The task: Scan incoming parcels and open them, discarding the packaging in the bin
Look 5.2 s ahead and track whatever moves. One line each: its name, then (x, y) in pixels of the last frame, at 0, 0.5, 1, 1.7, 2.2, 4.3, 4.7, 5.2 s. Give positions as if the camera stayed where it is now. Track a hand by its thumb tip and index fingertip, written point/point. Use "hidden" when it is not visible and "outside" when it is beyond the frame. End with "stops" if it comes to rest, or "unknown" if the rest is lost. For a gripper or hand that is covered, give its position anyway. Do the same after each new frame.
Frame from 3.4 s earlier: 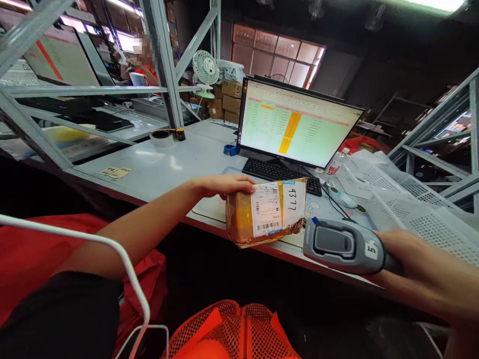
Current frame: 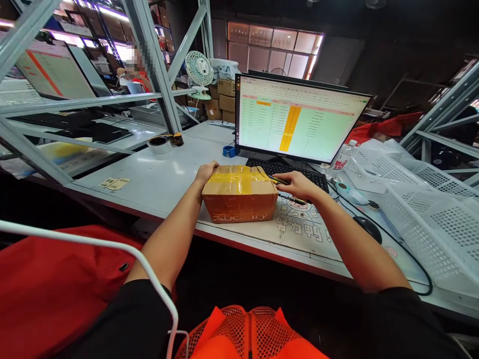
taped cardboard box: (239, 193) (232, 197) (249, 203) (249, 202) (242, 206) (244, 206) (246, 202) (248, 201)
yellow and black utility knife: (284, 182) (297, 193) (310, 204) (302, 227) (228, 180) hidden (314, 235) (314, 235)
left hand: (222, 165)/(222, 170) (201, 190)/(196, 180) (244, 181)/(246, 167) (233, 164)/(235, 165) (263, 220)/(262, 207) (257, 160)/(252, 157) (265, 199)/(275, 175) (268, 191)/(272, 172)

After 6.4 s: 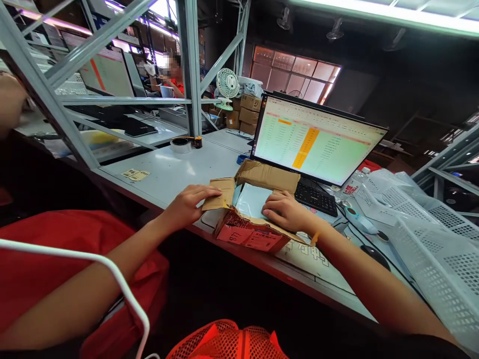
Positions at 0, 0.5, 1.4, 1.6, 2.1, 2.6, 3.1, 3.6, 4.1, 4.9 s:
taped cardboard box: (256, 211) (260, 208) (249, 196) (253, 197) (254, 192) (275, 201) (283, 210) (291, 212) (305, 212) (289, 203)
left hand: (213, 204)/(224, 195) (227, 195)/(228, 190) (222, 185)/(218, 181) (226, 187)/(222, 183) (215, 170)/(218, 177) (250, 213)/(253, 189) (256, 225)/(264, 203) (270, 215)/(279, 194) (242, 219)/(248, 198) (224, 205)/(217, 187)
right hand: (262, 211)/(261, 215) (315, 229)/(308, 212) (288, 203)/(289, 204) (303, 180)/(312, 166) (276, 203)/(278, 185) (294, 213)/(295, 205) (299, 227)/(301, 225) (310, 207)/(323, 182) (326, 216)/(344, 206) (301, 185)/(324, 172)

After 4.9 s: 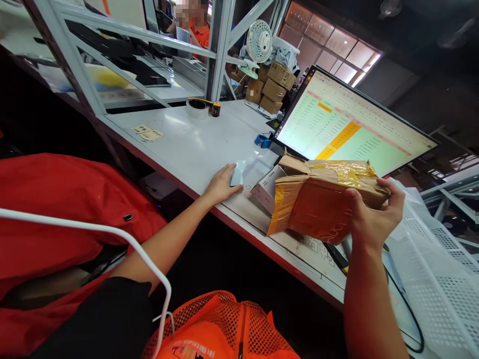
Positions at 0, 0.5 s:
closed white and teal product box: (267, 189) (276, 197)
light blue card: (238, 175) (228, 174)
left hand: (242, 186)/(236, 166) (268, 203)/(269, 186)

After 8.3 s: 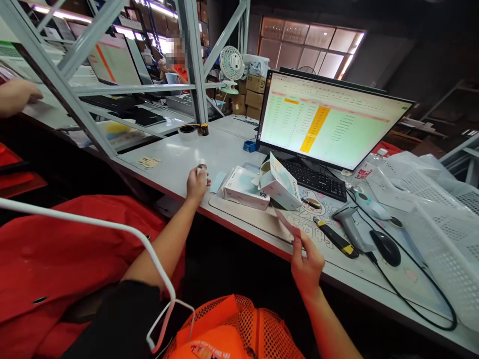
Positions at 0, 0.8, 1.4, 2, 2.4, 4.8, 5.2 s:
gray barcode scanner: (352, 227) (352, 227) (352, 227) (352, 213) (352, 216) (340, 212) (340, 212)
closed white and teal product box: (245, 187) (245, 187) (245, 187) (245, 187) (245, 187) (266, 190) (280, 188)
white product box with open flap: (281, 182) (277, 180) (309, 194) (300, 176) (300, 175) hidden hidden
flat white sachet: (287, 223) (205, 176) (212, 182) stops
left hand: (209, 168)/(211, 171) (207, 173)/(194, 175) (291, 206)/(288, 188) (296, 189)/(281, 176) (295, 189)/(281, 176) (251, 190)/(248, 181) unknown
right hand: (297, 238)/(292, 228) (281, 203)/(292, 182) (331, 221)/(317, 204) (346, 222)/(348, 228) (350, 227)/(351, 229) (338, 243)/(352, 218) (299, 191)/(308, 182)

